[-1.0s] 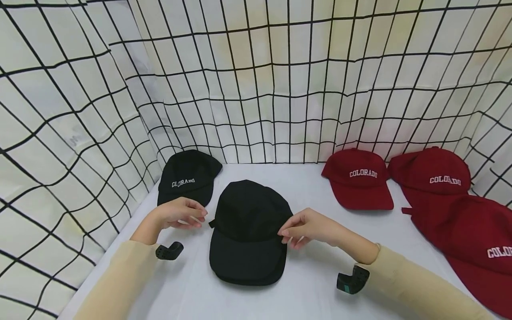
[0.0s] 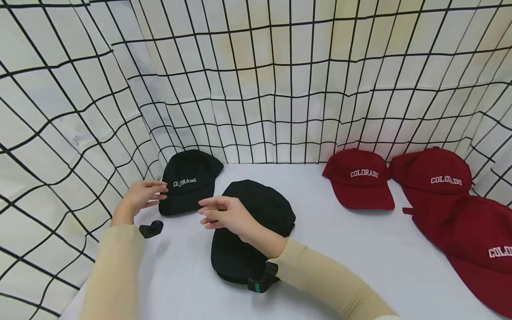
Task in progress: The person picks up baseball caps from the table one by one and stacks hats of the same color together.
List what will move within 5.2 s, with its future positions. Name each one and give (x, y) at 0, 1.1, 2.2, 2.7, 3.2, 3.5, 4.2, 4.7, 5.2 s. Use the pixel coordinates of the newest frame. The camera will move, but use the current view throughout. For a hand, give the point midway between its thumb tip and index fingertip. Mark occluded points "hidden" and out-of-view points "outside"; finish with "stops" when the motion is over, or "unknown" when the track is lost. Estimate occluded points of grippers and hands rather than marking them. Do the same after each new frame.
black cap with COLORADO lettering: (188, 180) (188, 180) (185, 176) (178, 169) (176, 160) (179, 156) (193, 148) (204, 149) (213, 149)
left hand: (157, 186) (148, 194) (153, 197) (142, 188) (140, 181) (142, 177) (154, 168) (164, 169) (172, 169)
right hand: (191, 208) (193, 199) (197, 194) (195, 189) (194, 180) (197, 175) (211, 170) (221, 174) (233, 175)

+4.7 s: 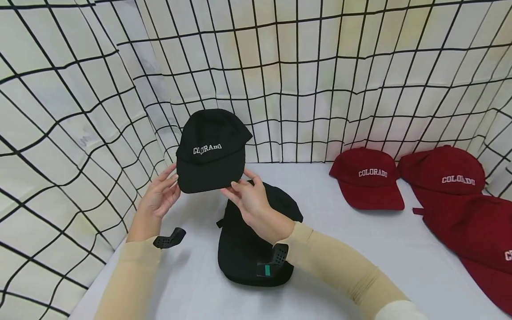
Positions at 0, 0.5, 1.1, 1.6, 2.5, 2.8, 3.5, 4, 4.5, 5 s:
black cap with COLORADO lettering: (210, 149) (219, 149) (235, 152) (246, 157) (257, 171) (260, 178) (262, 185) (263, 188) (262, 195) (265, 199)
left hand: (170, 169) (178, 169) (192, 168) (201, 171) (212, 182) (214, 187) (216, 192) (217, 194) (216, 197) (220, 198)
right hand: (227, 174) (239, 175) (258, 171) (270, 167) (280, 184) (283, 191) (286, 200) (288, 205) (286, 212) (288, 218)

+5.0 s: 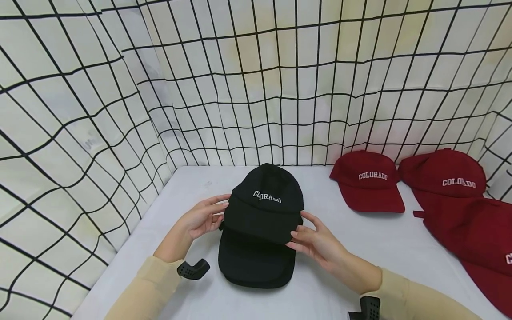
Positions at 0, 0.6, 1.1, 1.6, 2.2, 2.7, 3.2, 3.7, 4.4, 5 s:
black cap with COLORADO lettering: (265, 201) (262, 209) (261, 215) (260, 216) stops
left hand: (221, 200) (220, 214) (218, 223) (218, 222) (220, 217) (218, 224) (217, 227) (218, 225) (212, 215) (236, 188)
right hand: (288, 220) (287, 224) (285, 231) (284, 229) (284, 228) (283, 231) (283, 234) (283, 234) (300, 221) (328, 212)

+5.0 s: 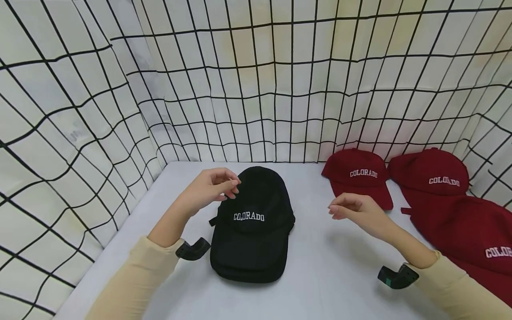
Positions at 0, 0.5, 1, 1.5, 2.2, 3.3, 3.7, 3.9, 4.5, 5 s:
red cap with COLORADO lettering: (358, 177) (358, 177) (358, 177) (358, 177) (358, 177) (361, 177) (362, 178) (362, 178) (368, 177) (372, 179)
left hand: (229, 184) (279, 168) (310, 161) (325, 177) (319, 182) (316, 181) (319, 184) (320, 183) (326, 178) (328, 182)
right hand: (320, 209) (348, 187) (362, 177) (375, 178) (375, 181) (376, 180) (376, 180) (377, 179) (384, 176) (388, 178)

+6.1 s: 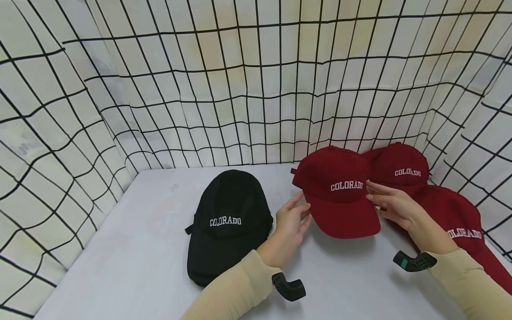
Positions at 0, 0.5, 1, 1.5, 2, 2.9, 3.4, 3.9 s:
red cap with COLORADO lettering: (338, 190) (336, 198) (329, 210) (324, 217) (323, 220) (320, 229) stops
left hand: (296, 197) (292, 205) (282, 220) (278, 229) (276, 232) (275, 239) stops
right hand: (356, 188) (354, 196) (346, 205) (341, 211) (340, 215) (339, 221) stops

